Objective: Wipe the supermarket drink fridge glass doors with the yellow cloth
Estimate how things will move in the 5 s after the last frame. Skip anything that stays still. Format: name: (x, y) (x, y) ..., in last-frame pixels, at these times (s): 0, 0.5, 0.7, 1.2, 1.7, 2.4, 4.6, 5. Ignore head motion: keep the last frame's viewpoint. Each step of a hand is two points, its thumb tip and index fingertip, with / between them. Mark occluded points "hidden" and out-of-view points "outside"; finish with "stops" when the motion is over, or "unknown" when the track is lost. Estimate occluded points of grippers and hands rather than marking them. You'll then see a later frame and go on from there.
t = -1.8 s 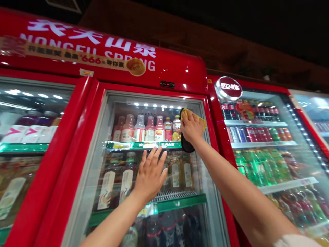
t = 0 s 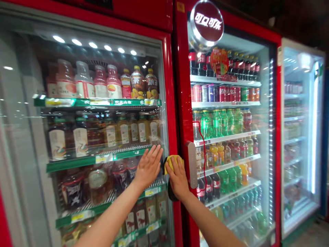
yellow and black cleaning cloth: (174, 173) (171, 170) (167, 139) (167, 132) (204, 158) (201, 184) hidden hidden
red-framed glass Coca-Cola fridge door: (231, 152) (231, 152) (231, 152) (231, 152) (231, 152) (235, 141) outside outside
left hand: (159, 163)/(162, 149) (152, 167)/(154, 153) (148, 166)/(150, 152) (147, 165)/(147, 151) (166, 168)/(170, 155) (189, 167)/(190, 153) unknown
right hand: (173, 172)/(164, 162) (172, 167)/(163, 158) (167, 140)/(161, 127) (164, 130)/(157, 119) (209, 148)/(200, 138) (195, 160)/(192, 164) unknown

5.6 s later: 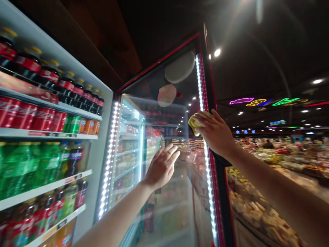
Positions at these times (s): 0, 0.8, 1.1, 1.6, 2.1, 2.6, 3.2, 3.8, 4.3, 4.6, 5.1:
yellow and black cleaning cloth: (202, 128) (195, 106) (191, 94) (192, 101) (188, 107) (184, 110) (170, 113) (157, 115) (156, 114) (152, 122) (140, 124)
red-framed glass Coca-Cola fridge door: (162, 172) (157, 149) (158, 145) (161, 147) (160, 149) (157, 150) (157, 152) (158, 153) (158, 152) (157, 153) (156, 154)
left hand: (171, 163)/(181, 153) (174, 129)/(177, 121) (175, 127)/(177, 119) (178, 128)/(180, 121) (168, 132)/(169, 126) (156, 133)/(158, 128) (148, 135)/(149, 128) (141, 135)/(142, 129) (141, 136)/(142, 130) (134, 139)/(136, 134) (132, 140)/(133, 135)
right hand: (198, 128)/(194, 131) (188, 106)/(189, 97) (185, 95)/(188, 89) (185, 102)/(187, 97) (183, 108)/(183, 102) (177, 110)/(179, 105) (164, 113)/(164, 108) (151, 115)/(153, 114) (148, 113)/(150, 112) (147, 121)/(146, 121) (135, 126)/(134, 125)

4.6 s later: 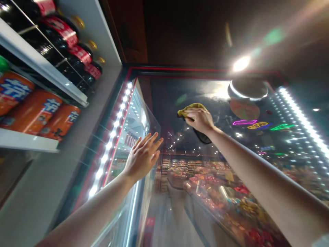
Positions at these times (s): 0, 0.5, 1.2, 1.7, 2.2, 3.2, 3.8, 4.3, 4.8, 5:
yellow and black cleaning cloth: (195, 119) (170, 121) (175, 114) (155, 120) (139, 140) (174, 140) (220, 121) (246, 120) (264, 121) (254, 133)
red-framed glass Coca-Cola fridge door: (200, 189) (195, 192) (185, 191) (182, 196) (180, 204) (197, 203) (194, 196) (196, 181) (203, 177) (206, 177)
left hand: (158, 151)/(162, 139) (150, 154)/(155, 142) (134, 159)/(139, 146) (129, 164)/(135, 150) (119, 173)/(118, 153) (147, 152)/(149, 136) (178, 150)/(179, 137) (198, 144)/(198, 131) (214, 144)/(216, 132) (218, 144)/(218, 131)
right hand: (185, 116)/(182, 117) (160, 123)/(157, 122) (163, 110)/(161, 111) (140, 120)/(138, 118) (123, 145)/(116, 139) (165, 136)/(160, 130) (209, 117)/(205, 113) (230, 119)/(228, 111) (251, 118)/(248, 111) (243, 129)/(237, 120)

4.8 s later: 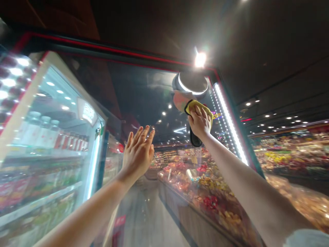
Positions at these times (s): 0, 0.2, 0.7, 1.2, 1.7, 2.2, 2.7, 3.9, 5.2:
yellow and black cleaning cloth: (199, 118) (190, 130) (202, 132) (216, 128) (218, 128) (210, 133) (192, 121) (175, 137) (143, 128)
red-framed glass Coca-Cola fridge door: (131, 184) (135, 184) (146, 178) (161, 169) (170, 169) (165, 176) (154, 184) (133, 189) (118, 211)
left hand: (150, 145)/(154, 131) (154, 144)/(157, 130) (173, 147)/(179, 133) (188, 145)/(192, 133) (194, 148)/(197, 136) (192, 154)/(196, 142) (178, 157)/(182, 143) (133, 153)/(136, 138) (68, 179)/(79, 158)
right hand: (189, 116)/(189, 108) (181, 126)/(178, 118) (194, 129)/(190, 121) (211, 125)/(209, 117) (213, 127)/(213, 117) (205, 131)/(199, 124) (185, 119)/(180, 115) (165, 135)/(160, 130) (126, 123)/(129, 114)

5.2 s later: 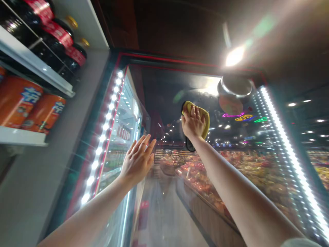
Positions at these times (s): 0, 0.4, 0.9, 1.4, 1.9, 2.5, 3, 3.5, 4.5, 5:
yellow and black cleaning cloth: (195, 121) (191, 131) (171, 137) (151, 137) (144, 134) (137, 146) (154, 138) (173, 136) (226, 135) (252, 137)
red-framed glass Coca-Cola fridge door: (188, 182) (185, 188) (182, 196) (179, 194) (177, 193) (178, 200) (185, 199) (184, 199) (184, 181) (193, 171)
left hand: (151, 153)/(155, 140) (136, 156)/(141, 144) (128, 164)/(135, 152) (117, 164)/(123, 152) (107, 164)/(111, 149) (100, 166)/(106, 148) (117, 161)/(124, 144) (140, 159)/(147, 143) (189, 156)/(192, 141) (212, 158)/(215, 143)
right hand: (182, 116)/(183, 109) (183, 123)/(179, 122) (156, 135)/(154, 125) (135, 135)/(128, 128) (129, 135)/(123, 133) (126, 150)/(116, 148) (141, 138)/(136, 131) (164, 135)/(158, 127) (218, 130)/(214, 119) (244, 131)/(238, 123)

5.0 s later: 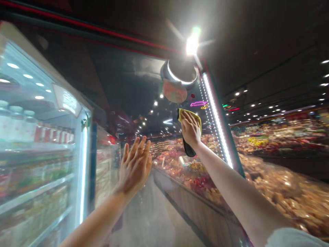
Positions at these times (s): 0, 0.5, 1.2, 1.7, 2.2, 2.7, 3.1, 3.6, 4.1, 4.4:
yellow and black cleaning cloth: (190, 128) (202, 125) (208, 116) (220, 121) (220, 126) (220, 130) (211, 140) (205, 143) (194, 146) (190, 134)
red-framed glass Coca-Cola fridge door: (118, 178) (143, 163) (156, 156) (161, 155) (159, 161) (155, 163) (150, 167) (145, 173) (137, 181) (137, 186)
left hand: (148, 157)/(151, 140) (170, 151)/(174, 135) (182, 147)/(187, 133) (190, 149)/(195, 136) (189, 149)/(195, 135) (188, 149)/(193, 136) (189, 150)/(192, 137) (188, 151)/(191, 139) (162, 161)/(169, 149) (152, 164)/(159, 148)
right hand: (183, 123)/(179, 115) (196, 120)/(193, 111) (204, 113)/(198, 106) (216, 121)/(210, 114) unknown

